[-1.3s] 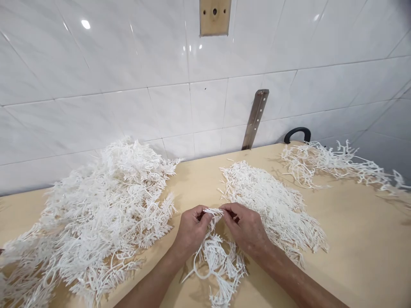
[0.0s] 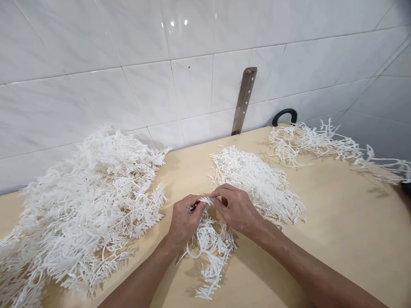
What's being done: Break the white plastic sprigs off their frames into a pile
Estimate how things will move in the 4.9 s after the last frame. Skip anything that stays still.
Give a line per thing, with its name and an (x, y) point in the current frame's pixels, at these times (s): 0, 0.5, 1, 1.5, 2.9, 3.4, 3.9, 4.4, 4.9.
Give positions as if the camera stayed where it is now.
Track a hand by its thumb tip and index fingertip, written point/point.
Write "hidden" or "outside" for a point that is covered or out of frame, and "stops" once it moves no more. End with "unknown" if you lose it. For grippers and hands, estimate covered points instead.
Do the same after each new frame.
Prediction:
left hand: (203, 203)/(208, 201) (203, 203)/(208, 201) (201, 204)/(206, 205) (202, 205)/(207, 205) (205, 207)/(207, 214) (203, 207)/(208, 214) (201, 205)/(205, 214) stops
right hand: (215, 197)/(211, 200) (214, 200)/(210, 202) (212, 200)/(209, 203) (222, 189)/(221, 188) (230, 182)/(227, 181) (212, 199)/(207, 202) (213, 200)/(209, 204) (213, 201)/(210, 206) (227, 187)/(225, 192)

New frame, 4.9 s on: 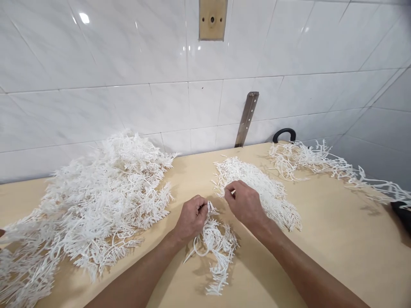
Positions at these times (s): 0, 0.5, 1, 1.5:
right hand: (229, 190)/(227, 195) (215, 200)/(212, 205) (217, 205)/(215, 210) (222, 210)/(216, 213)

